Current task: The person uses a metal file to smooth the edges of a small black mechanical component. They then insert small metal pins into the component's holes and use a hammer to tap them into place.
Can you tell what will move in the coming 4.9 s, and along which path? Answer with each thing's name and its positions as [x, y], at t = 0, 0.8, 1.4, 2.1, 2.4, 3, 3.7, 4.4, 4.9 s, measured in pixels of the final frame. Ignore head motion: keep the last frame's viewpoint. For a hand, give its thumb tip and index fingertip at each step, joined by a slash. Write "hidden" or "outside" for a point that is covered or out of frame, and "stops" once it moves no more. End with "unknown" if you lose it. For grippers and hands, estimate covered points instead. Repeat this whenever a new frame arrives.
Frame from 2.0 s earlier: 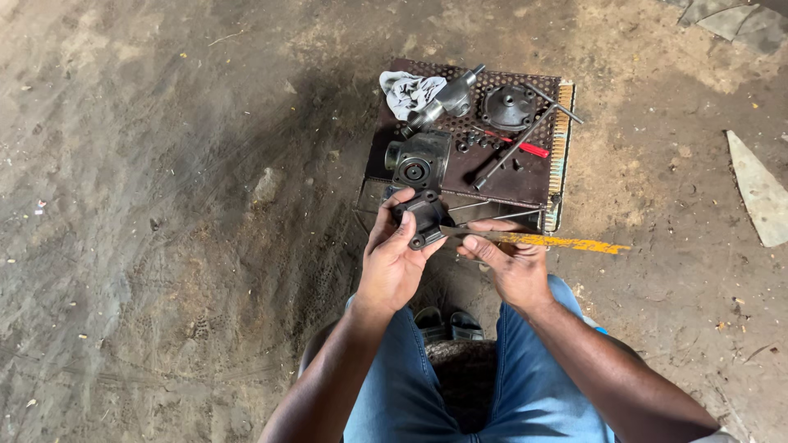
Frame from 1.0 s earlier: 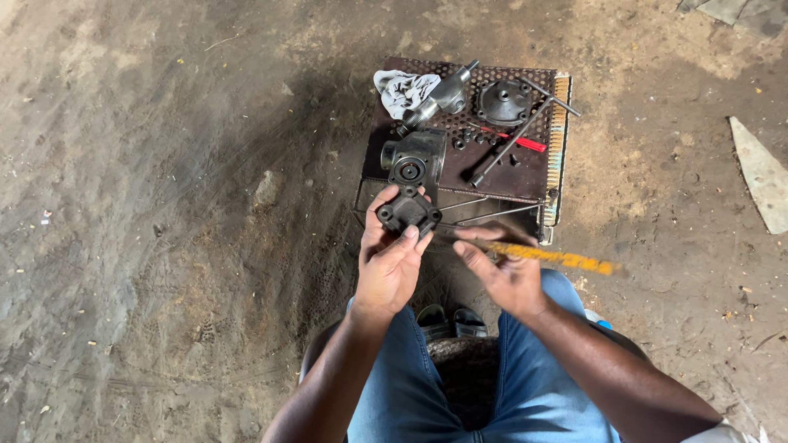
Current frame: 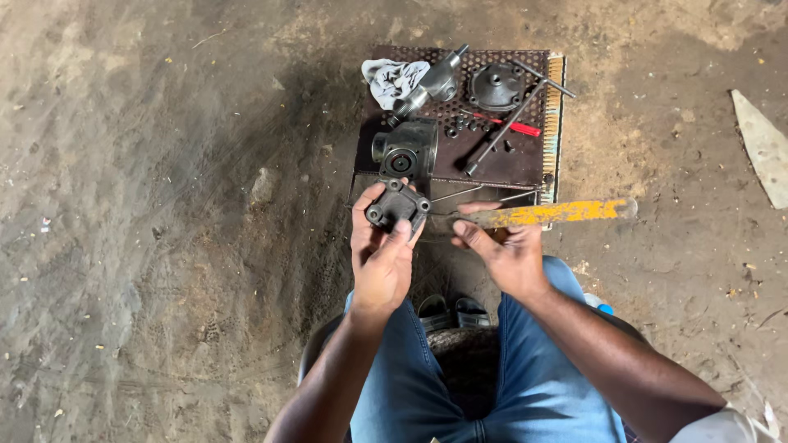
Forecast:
small black square metal cover with four holes: [398, 207] [410, 216] [408, 214] [411, 216] [408, 215] [412, 213] [408, 213] stops
flat yellow metal file blade: [537, 215] [502, 202] [527, 208] [532, 199] [513, 196] [537, 196] [533, 242] [520, 283] [526, 281]
left hand: [405, 224]/[382, 188] [380, 216]/[396, 188] [382, 217]/[393, 188] [379, 217]/[394, 189] [376, 215]/[392, 189] [377, 212]/[397, 185] [359, 212]/[393, 187] [365, 213]/[392, 188] [371, 213]/[389, 188]
right hand: [464, 228]/[465, 213] [472, 218]/[471, 214] [463, 231]/[465, 223] [463, 223]/[467, 225] [473, 215]/[471, 208] [480, 214]/[485, 212] [459, 241]/[460, 227] [458, 255]/[451, 243] [472, 252]/[453, 239]

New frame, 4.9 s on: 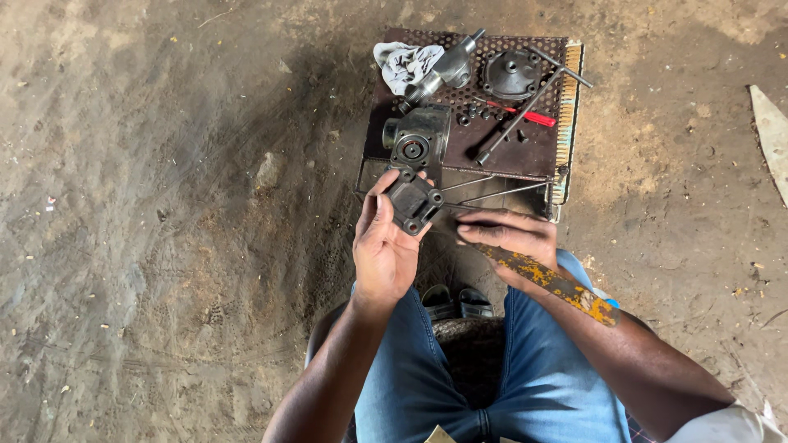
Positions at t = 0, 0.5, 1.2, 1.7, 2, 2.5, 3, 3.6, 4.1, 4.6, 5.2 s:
small black square metal cover with four holes: [411, 202] [413, 202] [418, 197] [429, 202] [444, 200] [443, 214] [426, 207] [431, 199] [426, 204] [429, 207] [420, 205]
flat yellow metal file blade: [537, 273] [532, 275] [526, 213] [524, 212] [543, 195] [543, 193] [543, 202] [552, 199] [545, 199] [537, 204] [554, 205]
left hand: [377, 200]/[396, 173] [378, 199]/[397, 173] [376, 198]/[400, 165] [390, 202]/[415, 173] [406, 202]/[421, 178] [431, 217]/[425, 190] [414, 201]/[417, 191] [440, 225]/[426, 182] [445, 230]/[423, 185] [450, 231]/[425, 187] [450, 228]/[403, 188]
right hand: [481, 242]/[462, 229] [468, 234]/[465, 221] [465, 227]/[463, 209] [462, 219]/[462, 203] [475, 205]/[474, 195] [473, 202]/[469, 192] [474, 220]/[474, 202] [490, 205]/[490, 188] [484, 214]/[480, 197] [476, 222]/[471, 206] [486, 214]/[489, 199]

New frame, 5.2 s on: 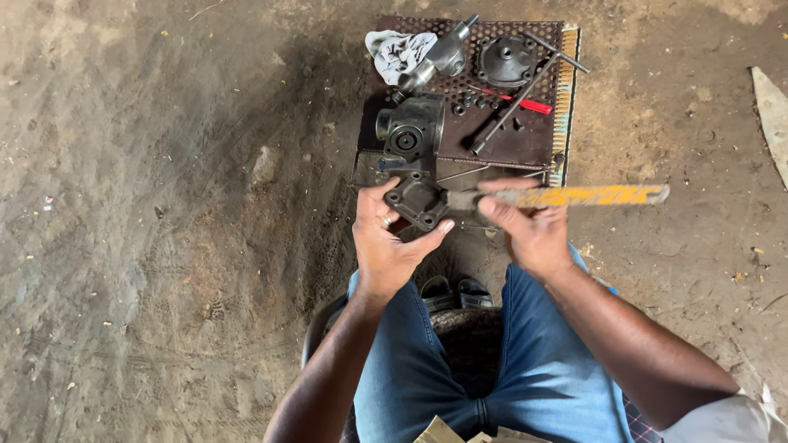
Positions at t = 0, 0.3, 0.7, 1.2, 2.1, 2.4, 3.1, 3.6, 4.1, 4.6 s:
small black square metal cover with four holes: [417, 199] [412, 199] [412, 201] [413, 201] [414, 200] [416, 202] [420, 203] [416, 202] [417, 202] [397, 202]
flat yellow metal file blade: [557, 197] [553, 210] [559, 217] [565, 208] [543, 198] [535, 201] [548, 189] [557, 233] [562, 220] [550, 165]
left hand: [449, 223]/[400, 182] [444, 220]/[396, 187] [442, 220]/[391, 188] [442, 221]/[398, 188] [445, 224]/[400, 185] [446, 225]/[403, 186] [452, 230]/[402, 186] [448, 220]/[393, 191] [447, 220]/[395, 188] [428, 219]/[380, 188]
right hand: [486, 207]/[489, 191] [475, 211]/[477, 194] [481, 201]/[485, 187] [482, 204]/[485, 187] [480, 210]/[477, 191] [477, 215]/[474, 197] [496, 198]/[492, 185] [479, 213]/[482, 196] [491, 207]/[488, 194] [505, 193]/[511, 181]

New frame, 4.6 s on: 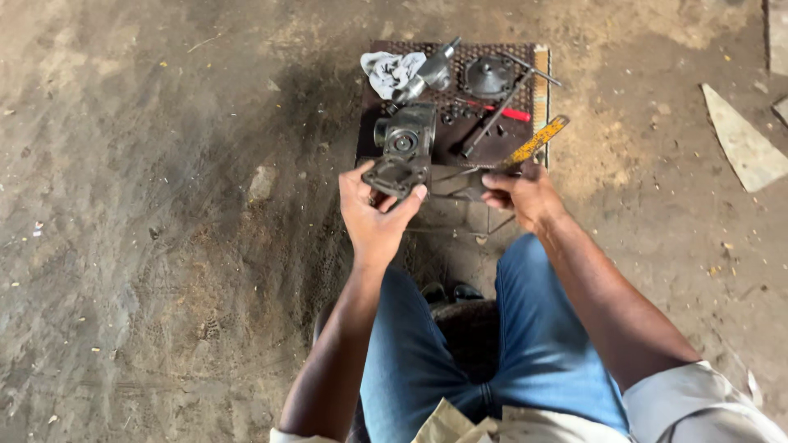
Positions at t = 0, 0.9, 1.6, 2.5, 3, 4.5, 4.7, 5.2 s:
small black square metal cover with four holes: [393, 176] [424, 180] [428, 185] [390, 141] [373, 117] [411, 75] stops
flat yellow metal file blade: [523, 151] [540, 157] [553, 143] [505, 108] [554, 46] [488, 40] [491, 39] [497, 44]
left hand: [421, 190]/[378, 165] [446, 213]/[411, 154] [445, 215]/[415, 156] [411, 166]/[373, 118] [388, 143]/[354, 98] [418, 96]/[393, 52] [418, 96]/[393, 54] [416, 95]/[392, 58]
right hand: [486, 178]/[491, 169] [501, 189]/[523, 156] [495, 182]/[523, 154] [485, 146]/[503, 118] [518, 57]/[521, 61] [448, 74]/[453, 62] [450, 74]/[450, 68] [449, 79]/[452, 77]

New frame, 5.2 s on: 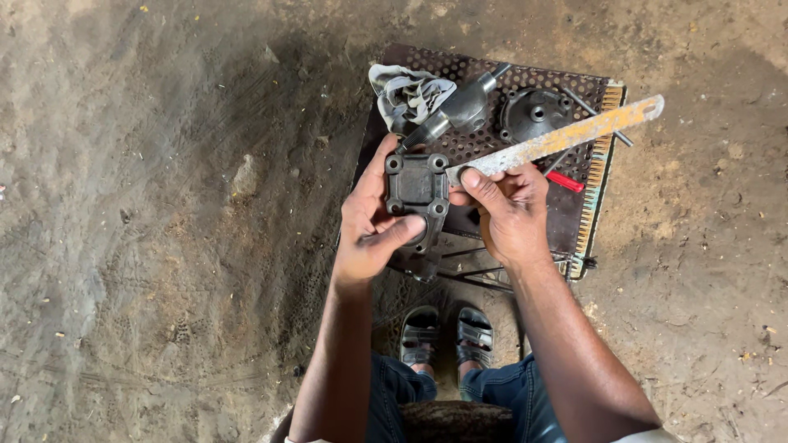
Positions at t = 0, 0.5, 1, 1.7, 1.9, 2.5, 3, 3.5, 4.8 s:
small black square metal cover with four holes: [416, 185] [417, 193] [413, 195] [411, 192] [412, 193] [417, 195] [416, 194] [397, 184] [396, 187]
flat yellow metal file blade: [554, 141] [547, 154] [538, 163] [537, 169] [537, 170] [538, 185] [551, 172] [559, 171] [551, 156]
left hand: [422, 220]/[394, 140] [447, 230]/[420, 156] [448, 229]/[413, 156] [447, 224]/[411, 153] [448, 223]/[412, 153] [453, 228]/[416, 156] [452, 227]/[415, 157] [434, 204]/[387, 147] [433, 210]/[386, 153]
right hand: [474, 176]/[478, 170] [475, 179]/[484, 180] [472, 185]/[468, 178] [471, 192]/[469, 180] [469, 195]/[467, 182] [465, 193]/[465, 182] [486, 177]/[481, 172] [488, 158]/[488, 147] [476, 176]/[475, 177]

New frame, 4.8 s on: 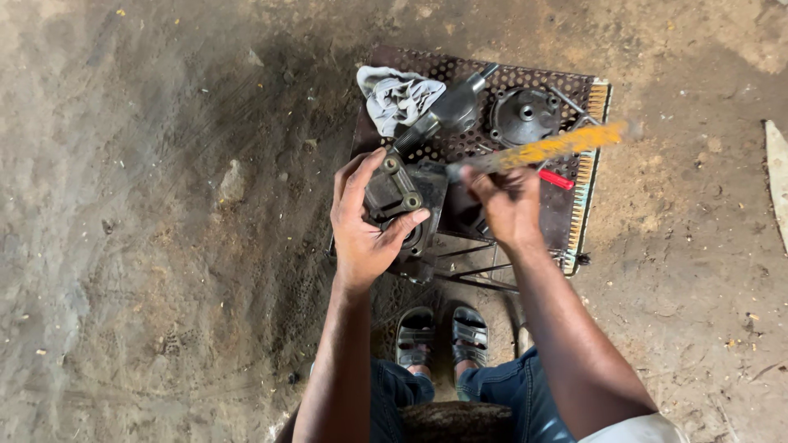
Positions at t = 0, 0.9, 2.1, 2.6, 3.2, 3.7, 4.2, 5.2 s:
flat yellow metal file blade: [544, 150] [528, 153] [505, 128] [491, 130] [490, 133] [498, 124] [469, 93] [488, 117]
right hand: [470, 173]/[469, 173] [467, 192]/[484, 172] [470, 159]/[475, 150] [463, 163]/[468, 156] [462, 166]/[464, 158] [468, 161]/[476, 149] [466, 164]/[471, 157] [470, 173]/[479, 156]

